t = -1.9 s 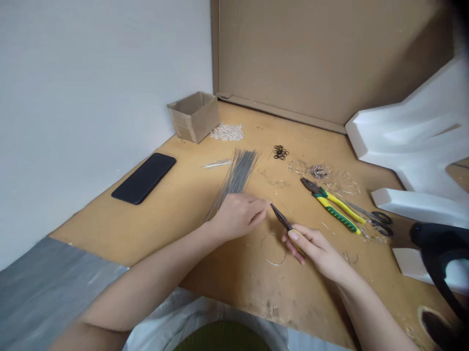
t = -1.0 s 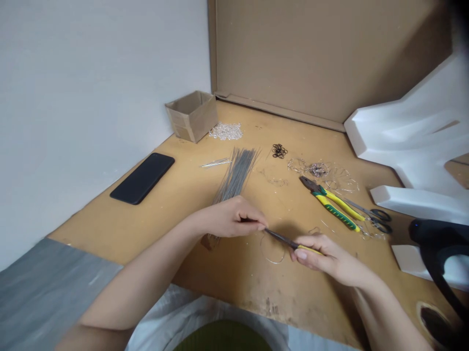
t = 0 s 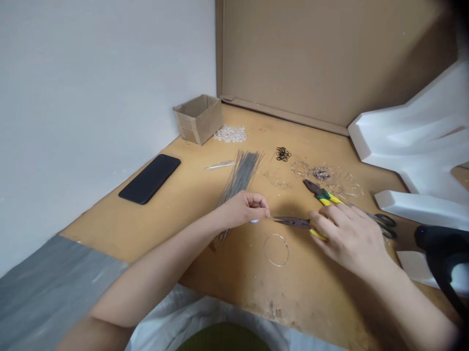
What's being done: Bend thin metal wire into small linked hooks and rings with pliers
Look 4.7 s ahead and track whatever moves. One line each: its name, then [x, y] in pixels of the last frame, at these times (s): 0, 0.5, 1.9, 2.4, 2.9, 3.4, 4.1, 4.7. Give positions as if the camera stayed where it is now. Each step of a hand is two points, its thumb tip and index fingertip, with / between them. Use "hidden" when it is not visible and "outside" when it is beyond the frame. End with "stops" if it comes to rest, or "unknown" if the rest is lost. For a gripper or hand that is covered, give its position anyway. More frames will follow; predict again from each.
yellow-handled needle-nose pliers: [306, 223] [306, 223] [290, 225] [290, 225] [289, 225] [288, 223] [304, 211] [295, 217]
small piece of thin metal wire: [272, 216] [271, 217] [271, 200] [271, 200] [270, 200] [270, 199] [279, 209] [287, 225]
left hand: [270, 215]/[267, 218] [270, 215]/[266, 219] [264, 204]/[269, 205] [264, 204]/[269, 204] [264, 204]/[269, 205] [263, 203]/[269, 204] [275, 209]/[275, 214] [287, 225]/[283, 230]
right hand: [314, 225]/[312, 219] [313, 223]/[311, 218] [288, 235]/[284, 245] [286, 234]/[283, 245] [285, 233]/[282, 245] [284, 232]/[281, 243] [291, 225]/[289, 224] [286, 227]/[283, 232]

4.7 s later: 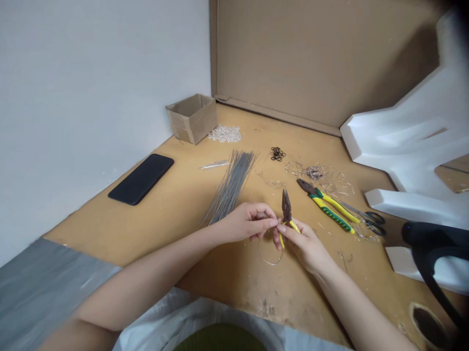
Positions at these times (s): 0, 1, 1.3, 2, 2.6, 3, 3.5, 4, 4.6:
yellow-handled needle-nose pliers: [287, 215] [290, 216] [288, 217] [284, 227] stops
small piece of thin metal wire: [279, 223] [281, 222] [270, 210] [268, 204] stops
left hand: [279, 223]/[275, 228] [276, 221]/[278, 225] [267, 205]/[264, 208] [264, 199]/[263, 202] [267, 201]/[265, 205] [265, 201]/[264, 206] [264, 202]/[264, 205] [265, 203]/[265, 206] [269, 202]/[262, 204]
right hand: [279, 225]/[276, 230] [280, 226]/[278, 231] [280, 224]/[277, 220] [280, 234]/[278, 243] [280, 234]/[277, 244] [281, 233]/[277, 245] [280, 236]/[275, 246] [280, 234]/[276, 245] [277, 235]/[280, 250]

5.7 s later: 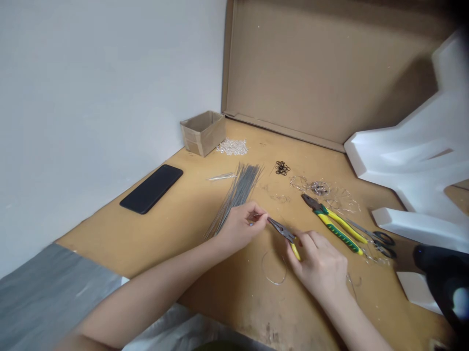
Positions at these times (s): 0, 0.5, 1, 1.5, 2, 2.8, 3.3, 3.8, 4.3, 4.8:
yellow-handled needle-nose pliers: [289, 237] [288, 237] [288, 238] [288, 239] [288, 238] [290, 235] [298, 231] [294, 227] [289, 230] [289, 230]
small piece of thin metal wire: [267, 217] [268, 217] [267, 217] [267, 218] [268, 217] [269, 216] [265, 204] [265, 203] [271, 211] [271, 211]
left hand: [267, 217]/[264, 220] [266, 217]/[264, 220] [265, 216]/[262, 220] [266, 217]/[263, 220] [268, 216]/[262, 218] [270, 213]/[262, 215] [266, 208]/[264, 212] [266, 205]/[264, 209] [270, 212]/[270, 217] [271, 213]/[271, 216]
right hand: [291, 241]/[295, 236] [289, 240]/[292, 234] [288, 241]/[291, 235] [287, 241]/[292, 236] [288, 241]/[292, 238] [289, 238]/[292, 233] [297, 234]/[301, 229] [290, 231]/[293, 226] [287, 234]/[289, 228] [287, 234]/[289, 228]

